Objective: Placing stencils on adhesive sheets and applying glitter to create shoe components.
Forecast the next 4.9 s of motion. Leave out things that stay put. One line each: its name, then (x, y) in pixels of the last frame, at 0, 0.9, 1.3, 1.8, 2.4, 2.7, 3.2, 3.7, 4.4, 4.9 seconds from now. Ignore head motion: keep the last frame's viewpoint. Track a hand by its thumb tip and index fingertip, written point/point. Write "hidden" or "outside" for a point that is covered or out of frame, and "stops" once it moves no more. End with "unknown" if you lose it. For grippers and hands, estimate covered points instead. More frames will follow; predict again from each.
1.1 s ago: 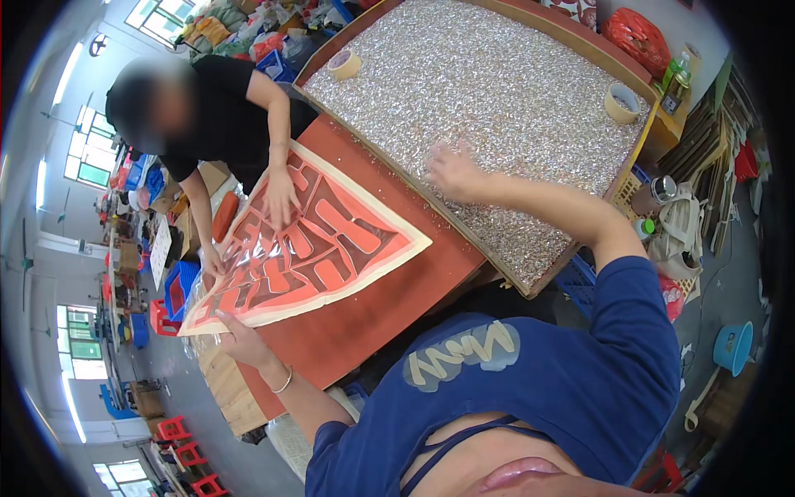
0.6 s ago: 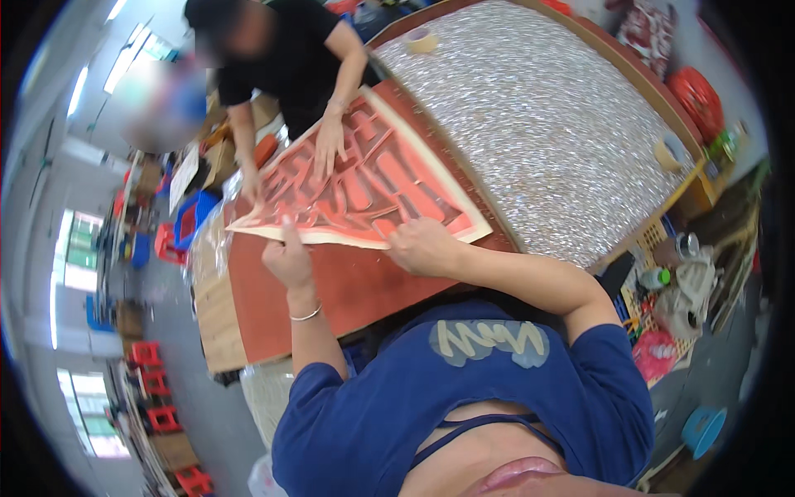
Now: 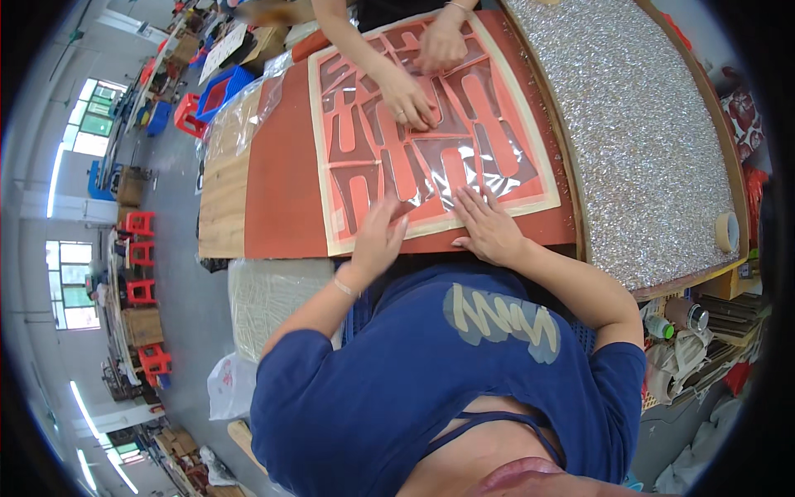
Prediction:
left hand: (406, 225)/(397, 208) (405, 180)/(407, 171) (398, 147)/(401, 138) (400, 147)/(404, 140) (385, 139)/(387, 125) (406, 150)/(404, 138) (408, 151)/(404, 139) (408, 152)/(404, 142) (420, 150)/(401, 125) (347, 187)/(329, 175)
right hand: (457, 244)/(460, 200) (453, 205)/(443, 192) (439, 195)/(427, 185) (430, 185)/(423, 179) (422, 171)/(411, 163) (436, 190)/(424, 181) (436, 196)/(425, 185) (436, 205)/(428, 190) (485, 166)/(501, 125) (468, 152)/(476, 114)

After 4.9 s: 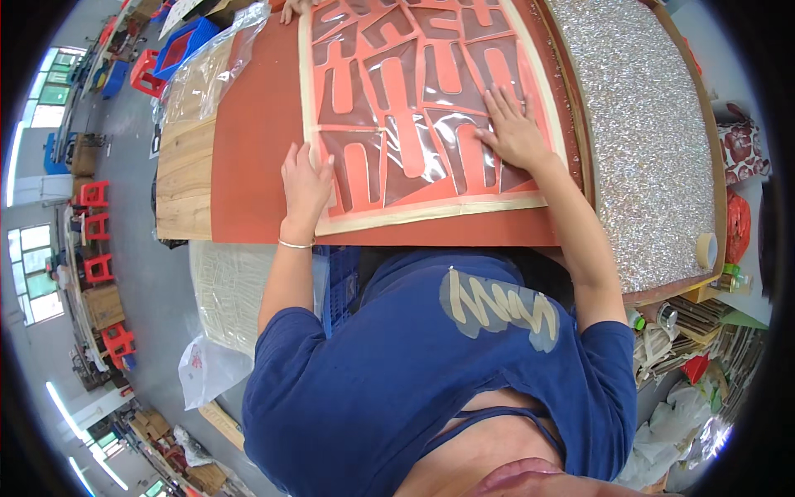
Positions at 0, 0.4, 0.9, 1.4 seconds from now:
pink stencil sheet with clear film and taped border: (420, 102) (411, 104) (529, 99) (665, 128)
left hand: (337, 160)/(315, 144) (324, 193)/(306, 192) (485, 254)/(517, 162) (618, 200)/(631, 170)
right hand: (477, 134)/(490, 95) (495, 127)/(490, 105) (493, 261)/(514, 248) (693, 218)/(686, 221)

